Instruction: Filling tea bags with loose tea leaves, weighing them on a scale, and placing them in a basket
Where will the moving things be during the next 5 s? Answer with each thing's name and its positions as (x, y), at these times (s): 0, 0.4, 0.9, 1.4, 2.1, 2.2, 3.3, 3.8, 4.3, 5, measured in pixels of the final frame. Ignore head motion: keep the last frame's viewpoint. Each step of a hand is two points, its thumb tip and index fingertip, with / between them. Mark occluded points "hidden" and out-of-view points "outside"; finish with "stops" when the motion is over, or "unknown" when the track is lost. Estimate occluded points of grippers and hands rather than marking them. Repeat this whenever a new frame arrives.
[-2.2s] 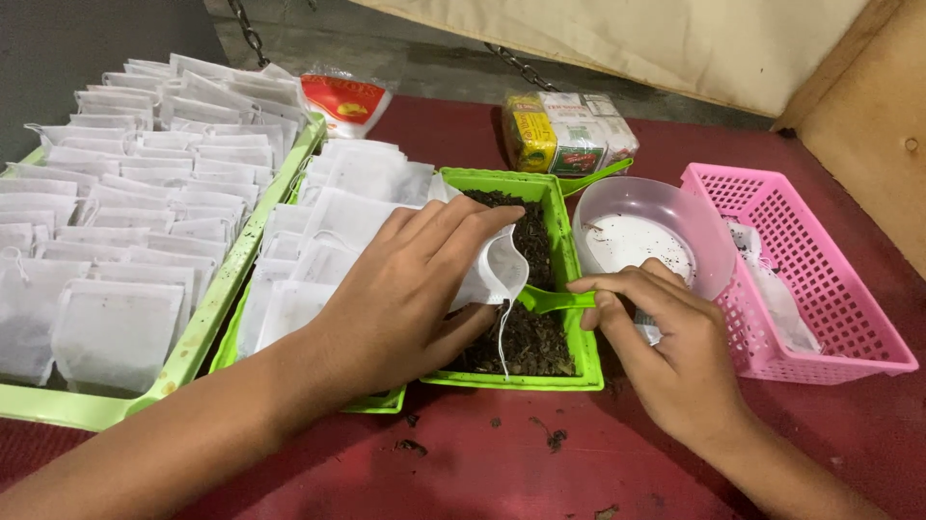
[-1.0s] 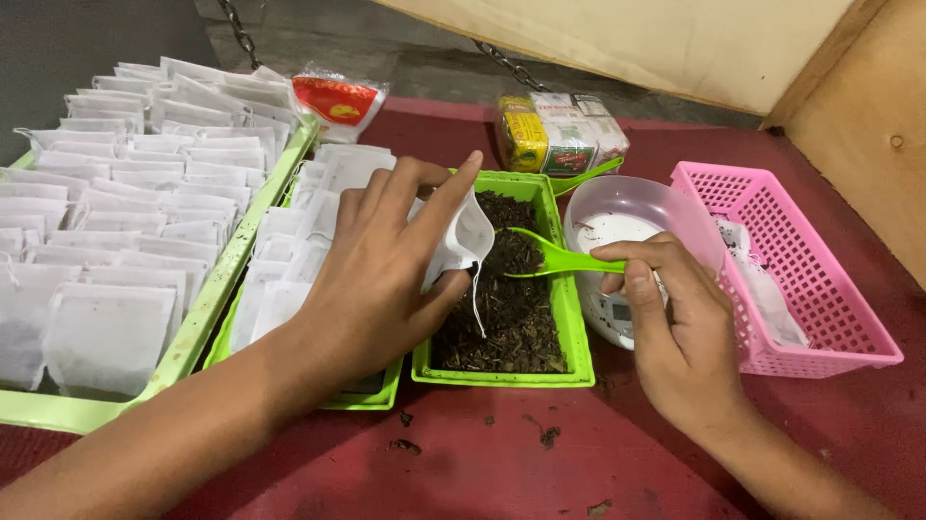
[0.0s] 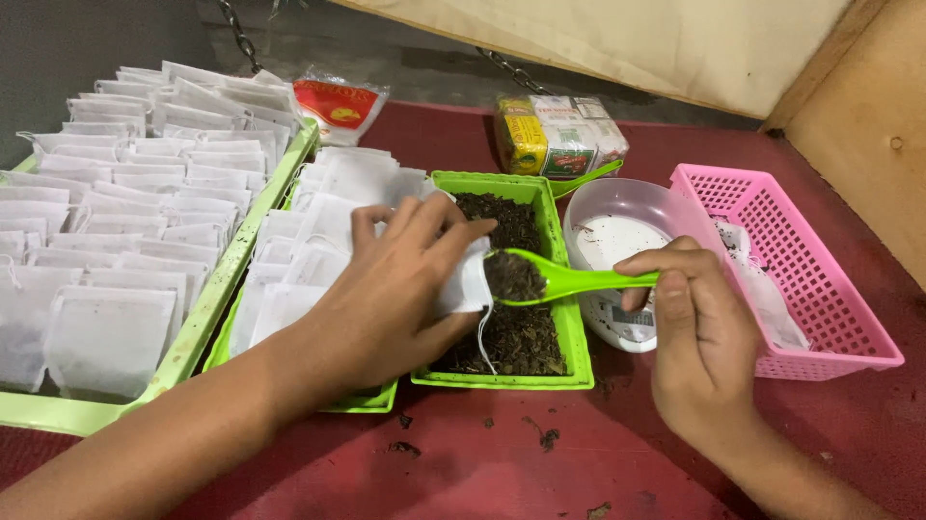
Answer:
green plastic spoon: (569, 280) (547, 300) (520, 329) (541, 298) (536, 299) (540, 303) (555, 305) stops
white drawstring tea bag: (464, 280) (477, 302) (470, 316) (467, 295) (464, 296) (469, 301) (490, 270) (508, 260) (491, 295) (496, 303)
left hand: (476, 319)/(492, 228) (481, 342)/(501, 275) (481, 349)/(507, 303) (485, 323)/(512, 300) (465, 280)/(506, 291) (470, 284)/(470, 312) (500, 316)/(505, 269) (497, 309)/(509, 279) (508, 314)/(480, 311) (500, 314)/(518, 303)
right hand: (671, 275)/(622, 268) (585, 318)/(584, 284) (554, 347)/(578, 365) (595, 332)/(620, 355) (568, 307)/(592, 326) (561, 310)/(587, 324) (569, 327)/(540, 288) (567, 336)/(538, 287) (592, 345)/(538, 325) (581, 332)/(546, 311)

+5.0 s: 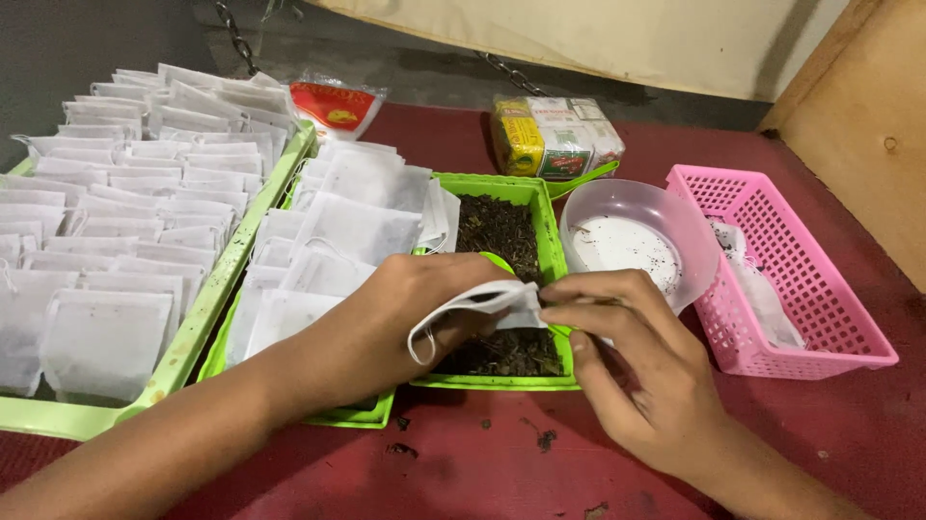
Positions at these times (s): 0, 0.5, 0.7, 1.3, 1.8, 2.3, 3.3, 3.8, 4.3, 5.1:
white drawstring tea bag: (495, 305) (546, 293) (606, 246) (616, 229) stops
left hand: (499, 315)/(517, 305) (565, 291)/(551, 291) (605, 234)/(607, 230) (628, 214)/(633, 168) (610, 206)/(620, 178) (599, 222)/(619, 172) (606, 223)/(617, 188) (607, 222)/(614, 196) (609, 221)/(615, 190) (605, 222)/(616, 187)
right hand: (580, 333)/(545, 313) (613, 309)/(598, 286) (665, 250)/(654, 238) (685, 244)/(676, 218) (671, 245)/(668, 224) (674, 246)/(670, 212) (670, 248)/(663, 225) (668, 251)/(660, 216) stops

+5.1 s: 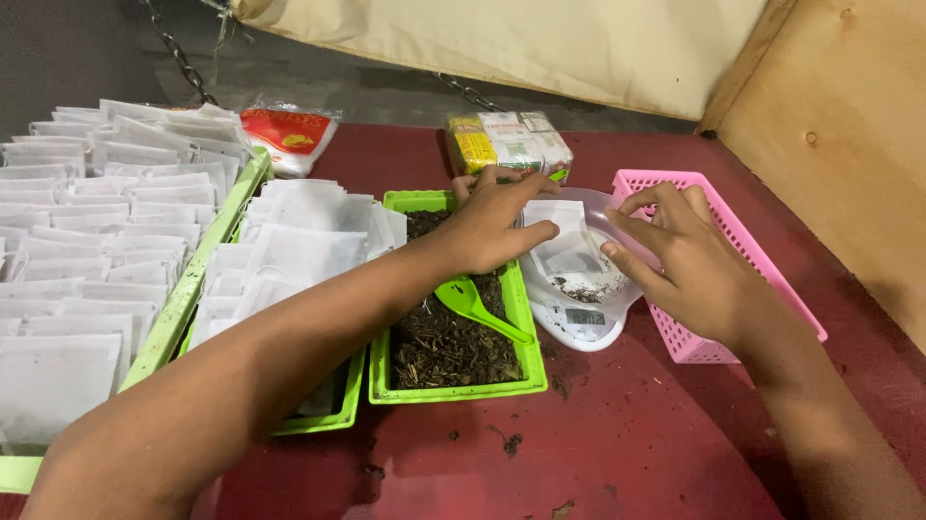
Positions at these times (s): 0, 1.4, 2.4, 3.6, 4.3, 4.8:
left hand: (552, 230)/(561, 197) (554, 230)/(562, 198) (556, 230)/(562, 198) (555, 230)/(562, 199) (556, 229)/(563, 198) (548, 208)/(556, 193)

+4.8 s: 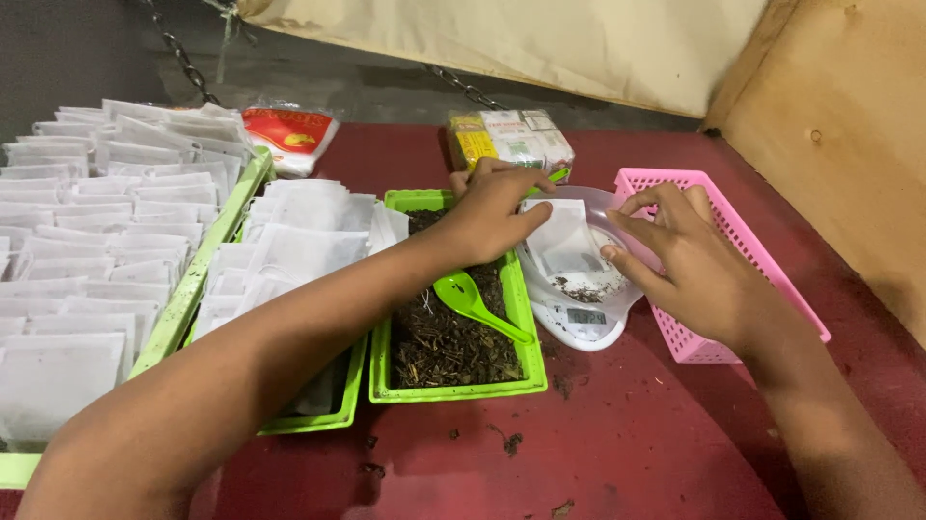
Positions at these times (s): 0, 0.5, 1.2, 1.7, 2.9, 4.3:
white drawstring tea bag: (558, 235) (568, 228) (226, 256) (279, 215) (308, 212) (295, 211)
left hand: (548, 208)/(557, 193) (553, 213)/(551, 204) (205, 286)/(210, 233) (251, 217)/(265, 172) (331, 231)/(308, 226) (684, 219)/(682, 209)
right hand: (610, 256)/(603, 223) (612, 260)/(605, 215) (609, 264)/(599, 221) (607, 266)/(592, 224) (682, 217)/(679, 204) (731, 229)/(731, 216)

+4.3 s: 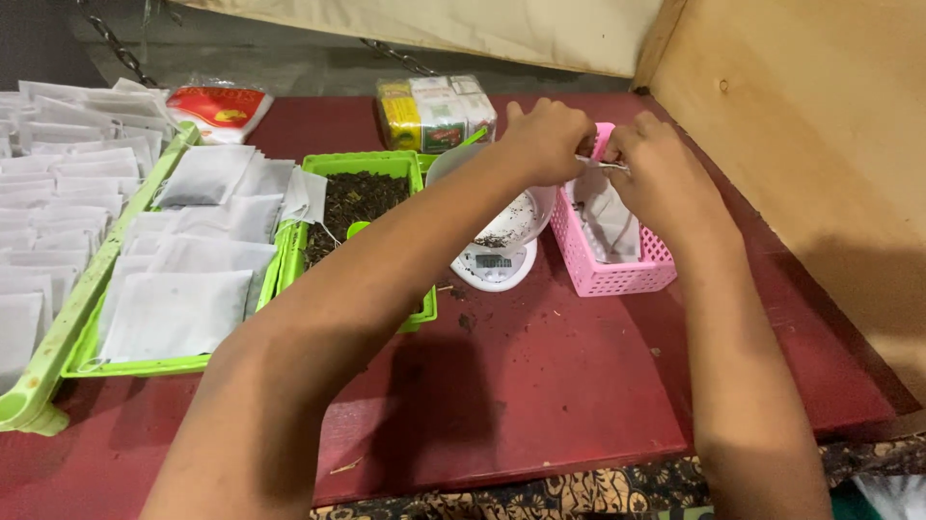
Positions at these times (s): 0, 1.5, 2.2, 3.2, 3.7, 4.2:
white drawstring tea bag: (603, 191) (451, 164) (382, 201) (384, 237) (397, 221) (393, 234)
left hand: (582, 167)/(581, 158) (465, 137)/(473, 144) (387, 245)/(369, 229) (371, 235)/(365, 241) (376, 212)/(372, 224) (389, 278)/(401, 174)
right hand: (621, 173)/(619, 161) (496, 158)/(502, 162) (419, 238)/(421, 241) (397, 247)/(405, 245) (437, 228)/(412, 218) (427, 246)/(416, 223)

